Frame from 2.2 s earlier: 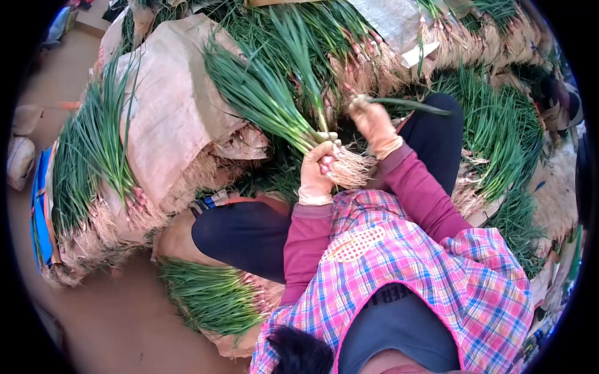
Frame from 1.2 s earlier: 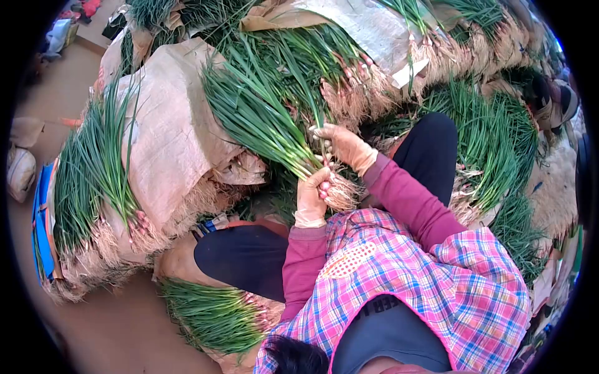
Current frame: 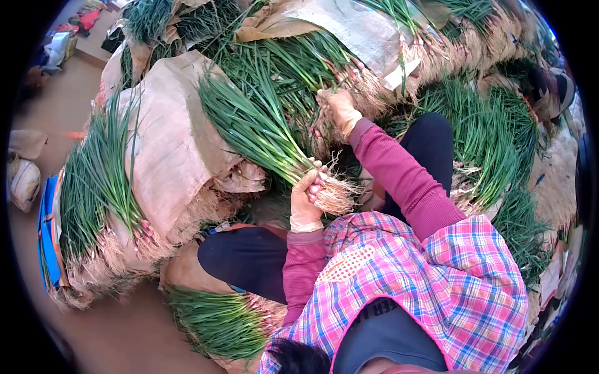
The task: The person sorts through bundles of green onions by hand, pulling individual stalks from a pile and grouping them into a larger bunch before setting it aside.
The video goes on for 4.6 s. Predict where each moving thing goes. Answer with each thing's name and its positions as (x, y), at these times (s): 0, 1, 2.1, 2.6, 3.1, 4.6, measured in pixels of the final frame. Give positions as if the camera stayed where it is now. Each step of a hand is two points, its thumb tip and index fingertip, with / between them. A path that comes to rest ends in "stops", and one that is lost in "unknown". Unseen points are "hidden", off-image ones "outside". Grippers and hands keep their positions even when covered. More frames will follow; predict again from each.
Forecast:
bunch of green onions: (271, 145) (267, 157) (267, 150) (268, 153) (250, 159) (249, 155)
left hand: (314, 171)/(313, 159) (296, 179)/(293, 165) (308, 173)/(312, 168) (309, 176)/(315, 170) (287, 186)/(284, 161) (281, 184)/(281, 164)
right hand: (318, 88)/(321, 92) (494, 135)/(497, 127) (304, 142)/(297, 142) (299, 139)/(295, 139) (317, 136)/(320, 132) (322, 99)/(319, 90)

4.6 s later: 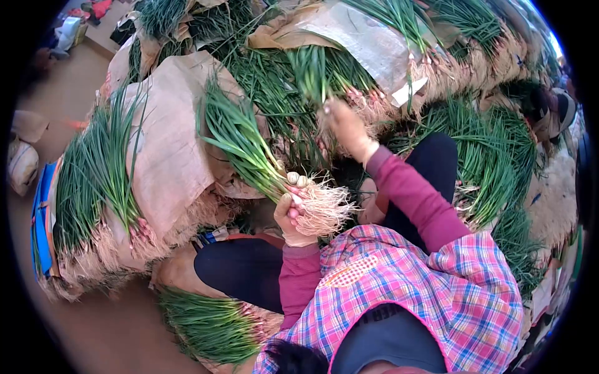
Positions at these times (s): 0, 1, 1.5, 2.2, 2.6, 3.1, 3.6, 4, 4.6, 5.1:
bunch of green onions: (256, 164) (281, 160) (248, 178) (278, 169) (275, 173) (280, 170) (280, 163) (268, 176) (272, 171) (283, 165)
left hand: (286, 194)/(287, 174) (320, 187)/(324, 187) (279, 208)/(281, 179) (315, 195)/(316, 176) (312, 202)/(312, 182) (320, 200)/(319, 184) (329, 197)/(331, 196) (306, 214)/(306, 190) (309, 197)/(315, 184) (324, 199)/(327, 189)
right hand: (330, 112)/(328, 103) (321, 159)/(321, 156) (320, 142)/(327, 136) (319, 137)/(316, 137) (339, 128)/(338, 131) (326, 141)/(329, 139) (323, 158)/(322, 144) (343, 168)/(338, 165) (323, 162)/(317, 162) (330, 152)/(326, 159)

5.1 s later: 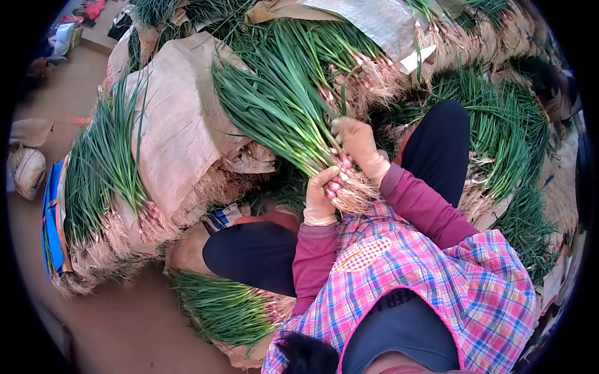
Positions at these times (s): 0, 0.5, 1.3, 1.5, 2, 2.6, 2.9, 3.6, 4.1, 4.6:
bunch of green onions: (290, 134) (290, 135) (267, 140) (273, 137) (267, 137) (277, 141) (260, 154) (284, 142) (285, 138) (271, 144)
single green onion stalk: hidden hidden (331, 45) (458, 44) hidden hidden hidden hidden hidden hidden
left hand: (334, 168)/(338, 157) (333, 174)/(337, 164) (305, 171)/(303, 144) (310, 167)/(308, 141) (310, 165)/(312, 141) (315, 172)/(319, 155) (295, 183)/(292, 148) (328, 168)/(330, 152) (332, 166)/(332, 153) (303, 178)/(304, 144)
right hand: (339, 118)/(335, 126) (322, 126)/(322, 126) (360, 70)/(359, 75) (478, 101)/(477, 99) (328, 79)/(330, 86) (323, 124)/(321, 128) (315, 114)/(323, 109) (328, 123)/(319, 123) (325, 124)/(323, 121) (327, 115)/(331, 110)

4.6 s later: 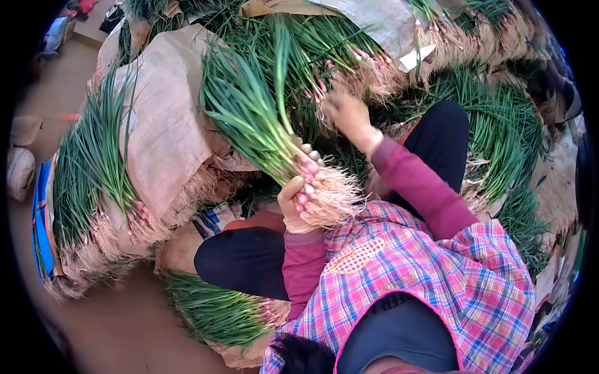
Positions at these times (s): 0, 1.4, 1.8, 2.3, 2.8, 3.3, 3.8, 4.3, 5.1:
bunch of green onions: (267, 142) (279, 135) (278, 137) (277, 135) (266, 146) (258, 145) (275, 137) stops
left hand: (301, 179)/(301, 143) (320, 165)/(321, 152) (320, 166)/(321, 146) (313, 169)/(314, 141) (297, 178)/(297, 150) (291, 175)/(286, 140) (315, 167)/(314, 150) (315, 169)/(315, 153) (307, 169)/(308, 155)
right hand: (324, 112)/(327, 107) (313, 122)/(314, 120) (314, 108)/(313, 109) (341, 156)/(338, 155) (304, 139)/(304, 142) (333, 90)/(336, 88) (327, 131)/(323, 132) (310, 122)/(310, 122) (313, 137)/(312, 139)

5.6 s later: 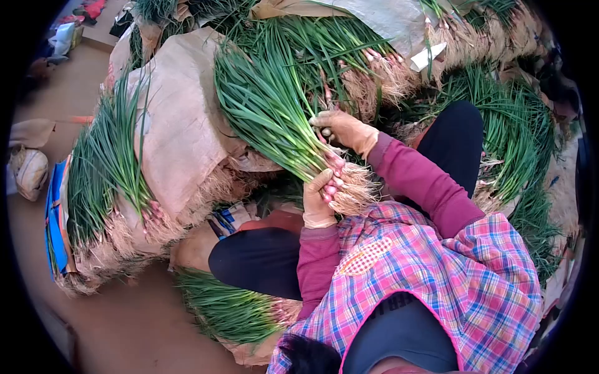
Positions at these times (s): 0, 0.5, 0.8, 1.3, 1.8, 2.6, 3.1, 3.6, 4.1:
bunch of green onions: (285, 137) (285, 138) (285, 137) (288, 134) (283, 136) (283, 143) (280, 130) (284, 126) (259, 149)
left hand: (330, 169)/(330, 157) (321, 170)/(323, 150) (314, 174)/(319, 145) (329, 166)/(330, 149) (316, 173)/(322, 151) (338, 165)/(343, 165) (339, 168)/(342, 159) (334, 165)/(342, 167) (302, 236)/(323, 140)
right hand: (315, 114)/(311, 122) (334, 138)/(334, 139) (326, 93)/(334, 94) (329, 117)/(324, 120) (317, 104)/(310, 113) (264, 88)/(256, 84) (238, 31)/(239, 30) (335, 152)/(333, 145) (346, 226)/(300, 182)

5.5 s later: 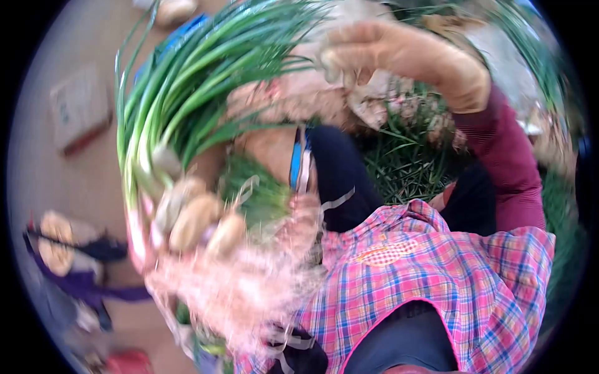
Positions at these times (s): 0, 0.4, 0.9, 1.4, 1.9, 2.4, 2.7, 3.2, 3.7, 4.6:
bunch of green onions: (164, 140) (168, 201) (232, 225) (231, 227) (237, 220) (237, 220) (237, 220) (237, 220) hidden hidden
left hand: (131, 237)/(148, 169) (180, 211)/(191, 211) (273, 230)/(281, 232) (281, 245)/(274, 244) (327, 262)/(328, 256) (330, 255)/(333, 252) (299, 250)/(300, 245) (297, 215)/(294, 205) (404, 112)/(401, 96) (443, 96)/(441, 89)
right hand: (328, 68)/(318, 63) (170, 201)/(182, 186) (285, 225)/(289, 213) (292, 231)/(288, 209) (293, 220)/(288, 211) (320, 245)/(322, 241) (312, 252)/(305, 248) (408, 104)/(409, 94) (386, 192)/(386, 189) (470, 84)/(479, 79)

